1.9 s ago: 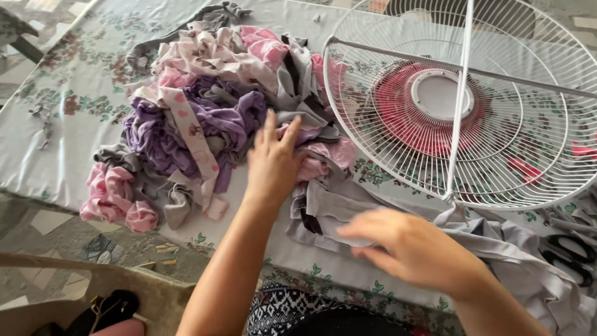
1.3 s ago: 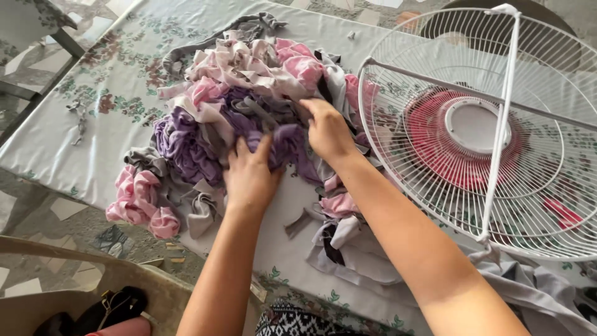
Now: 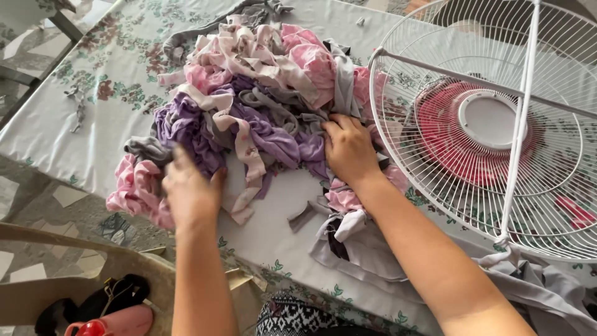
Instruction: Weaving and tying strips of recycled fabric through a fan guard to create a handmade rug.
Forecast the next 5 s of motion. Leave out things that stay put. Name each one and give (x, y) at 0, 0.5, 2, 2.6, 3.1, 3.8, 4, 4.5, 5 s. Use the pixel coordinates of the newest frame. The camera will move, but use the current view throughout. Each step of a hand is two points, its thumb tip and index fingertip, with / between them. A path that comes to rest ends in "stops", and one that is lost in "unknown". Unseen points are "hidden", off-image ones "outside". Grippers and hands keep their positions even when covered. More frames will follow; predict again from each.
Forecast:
pile of pink, purple and grey fabric scraps: (257, 105) (266, 94) (252, 93) (248, 103) (246, 106) (235, 111) stops
light grey fabric strip with black tip: (343, 84) (343, 84) (343, 84) (335, 117) outside outside (512, 314) (453, 252) (501, 268)
long light grey fabric strip: hidden hidden hidden hidden hidden hidden hidden (437, 268) (488, 289)
left hand: (226, 175)/(176, 148) (314, 139)/(325, 126) (272, 93)/(278, 78) (325, 149)/(300, 86) (306, 164)/(316, 149) (452, 325)/(476, 287) (385, 243)/(396, 239) (362, 208)/(373, 197) (463, 260)/(474, 250)
right hand: (325, 135)/(322, 126) (327, 137)/(325, 125) (334, 150)/(324, 146) (339, 100)/(330, 92) outside outside/(524, 313) outside (553, 328)/(554, 306) (514, 324)/(518, 314)

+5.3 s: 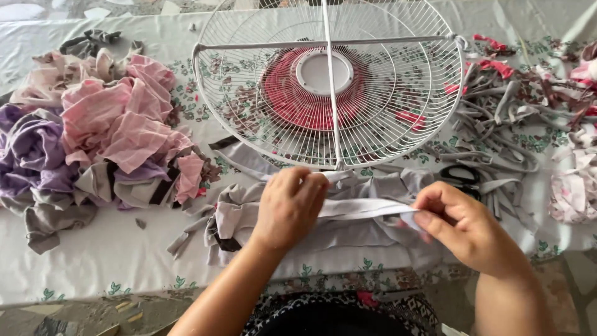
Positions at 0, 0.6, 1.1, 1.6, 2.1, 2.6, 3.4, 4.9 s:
long light grey fabric strip: (359, 207) (398, 178) (375, 175) (295, 172) (293, 175) (331, 168) (330, 215) (299, 75)
left hand: (330, 185)/(321, 181) (272, 222)/(289, 204) (235, 192)/(241, 184) (116, 149)/(121, 147) (94, 159)/(97, 159) (128, 160)/(132, 169) (279, 175)/(272, 158) (295, 187)/(308, 179)
right hand: (417, 227)/(410, 221) (542, 161)/(540, 144) (496, 184)/(492, 135) (473, 196)/(454, 184) (511, 164)/(499, 153) (555, 147)/(534, 159) (332, 223)/(314, 177) outside

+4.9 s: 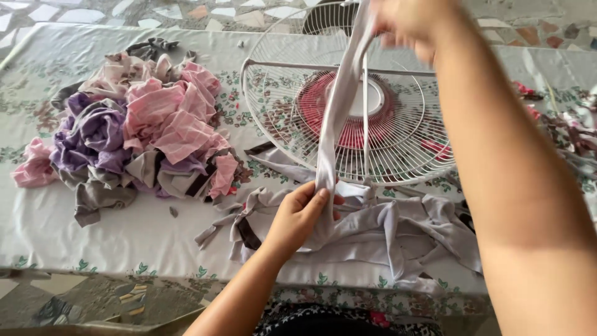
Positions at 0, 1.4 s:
long light grey fabric strip: (340, 98) (361, 153)
left hand: (325, 196)/(337, 191) (345, 247)/(355, 210)
right hand: (364, 29)/(378, 3) (373, 215)/(369, 217)

